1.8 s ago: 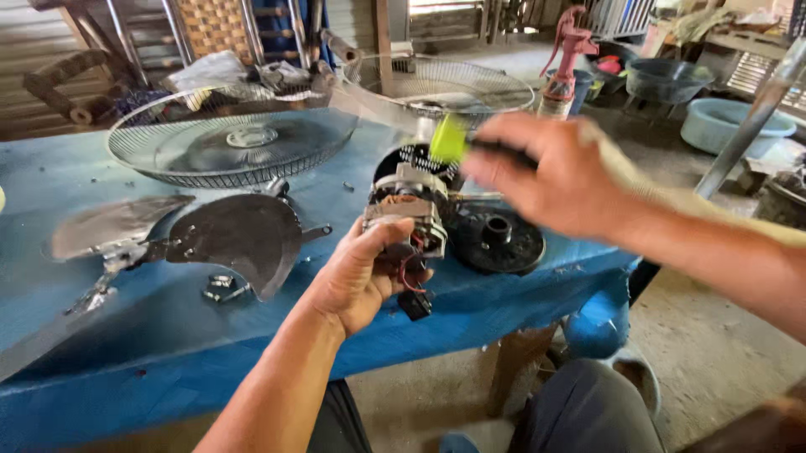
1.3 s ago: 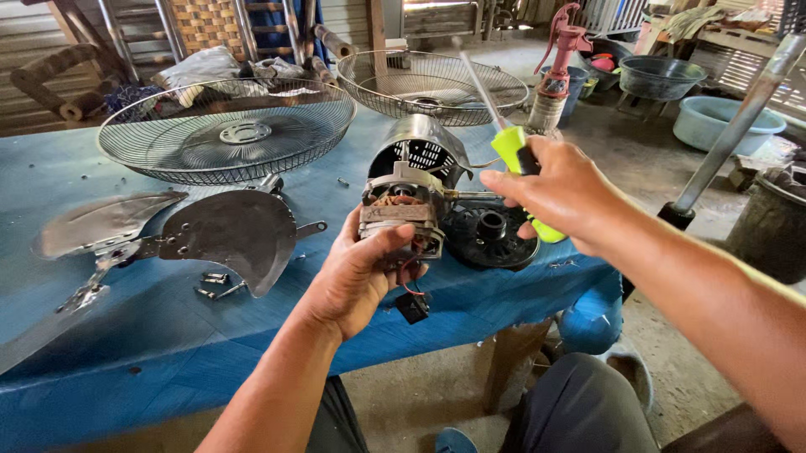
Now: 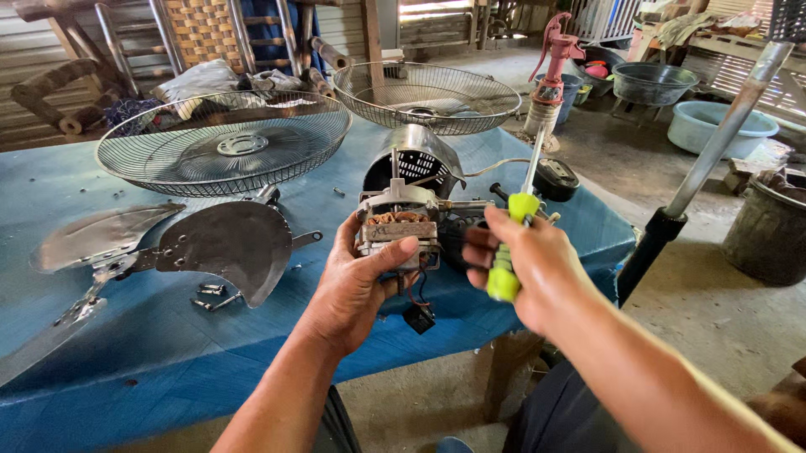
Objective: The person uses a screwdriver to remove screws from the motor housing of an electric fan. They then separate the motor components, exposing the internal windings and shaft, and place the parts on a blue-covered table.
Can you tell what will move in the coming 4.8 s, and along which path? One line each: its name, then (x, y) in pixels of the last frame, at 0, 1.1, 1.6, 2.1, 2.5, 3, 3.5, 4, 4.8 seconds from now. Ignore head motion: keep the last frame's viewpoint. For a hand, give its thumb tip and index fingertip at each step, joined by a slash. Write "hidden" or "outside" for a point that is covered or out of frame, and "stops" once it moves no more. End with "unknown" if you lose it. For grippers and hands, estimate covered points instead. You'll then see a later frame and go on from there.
fan motor stator with copper windings: (399, 234) (399, 233) (398, 232) (399, 234) (401, 236) (405, 239) (408, 243) (396, 243) (382, 244)
motor end bracket with rotor and shaft: (399, 196) (400, 196) (400, 196) (401, 197) (403, 199) (407, 201) (411, 210) (400, 213) (389, 217)
left hand: (406, 241)/(374, 206) (404, 240)/(378, 204) (404, 238)/(379, 203) (403, 240)/(378, 204) (406, 245)/(383, 206) (378, 220)/(397, 206) (362, 206)/(392, 211) (359, 216)/(368, 205) (402, 253)/(363, 225)

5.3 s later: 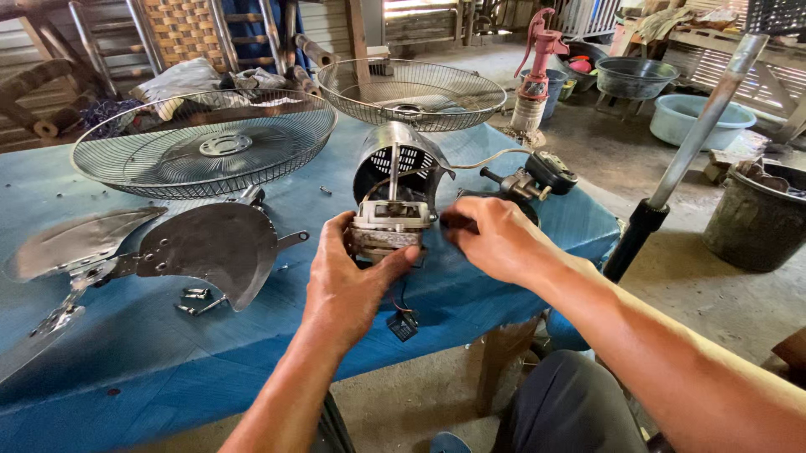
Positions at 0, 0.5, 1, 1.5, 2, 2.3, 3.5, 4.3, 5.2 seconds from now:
motor end bracket with rotor and shaft: (393, 213) (389, 214) (386, 219) (390, 216) (391, 197) (391, 197) (401, 149) (403, 161) (396, 177)
left hand: (414, 253)/(355, 219) (412, 252)/(355, 220) (411, 259)/(353, 219) (412, 260)/(356, 219) (415, 263)/(350, 223) (413, 262)/(364, 228) (420, 268)/(372, 229) (422, 276)/(365, 234) (419, 280)/(362, 232)
right hand: (453, 230)/(446, 215) (445, 222)/(414, 201) (442, 222)/(427, 214) (442, 228)/(438, 220) (438, 201)/(434, 208) (434, 199)/(432, 202) (450, 154)/(458, 151) (452, 167)/(459, 164) (448, 179)/(453, 172)

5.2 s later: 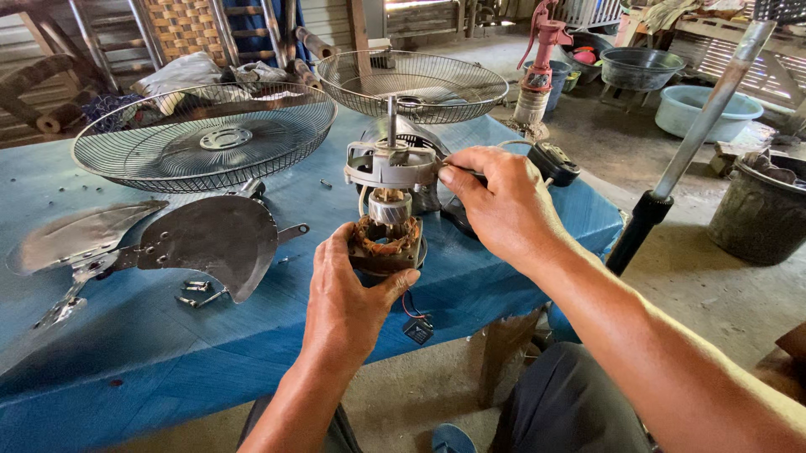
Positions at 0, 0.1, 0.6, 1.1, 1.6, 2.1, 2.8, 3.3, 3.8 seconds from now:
motor end bracket with rotor and shaft: (392, 170) (390, 173) (396, 168) (406, 110) (425, 58) (423, 75) (410, 89) (399, 93) (404, 97)
left hand: (415, 274)/(357, 226) (413, 275)/(356, 227) (410, 260)/(329, 210) (408, 201)/(332, 158) (375, 137)/(383, 135) (382, 101)/(399, 126) (370, 121)/(388, 121) (376, 119)/(388, 103) (384, 126)/(385, 99)
right hand: (444, 171)/(450, 165) (443, 174)/(449, 167) (451, 171)/(456, 167) (470, 121)/(466, 123) (502, 88)/(492, 111) (498, 103)/(485, 119) (482, 133)/(470, 146) (459, 155)/(450, 168) (489, 115)/(466, 123)

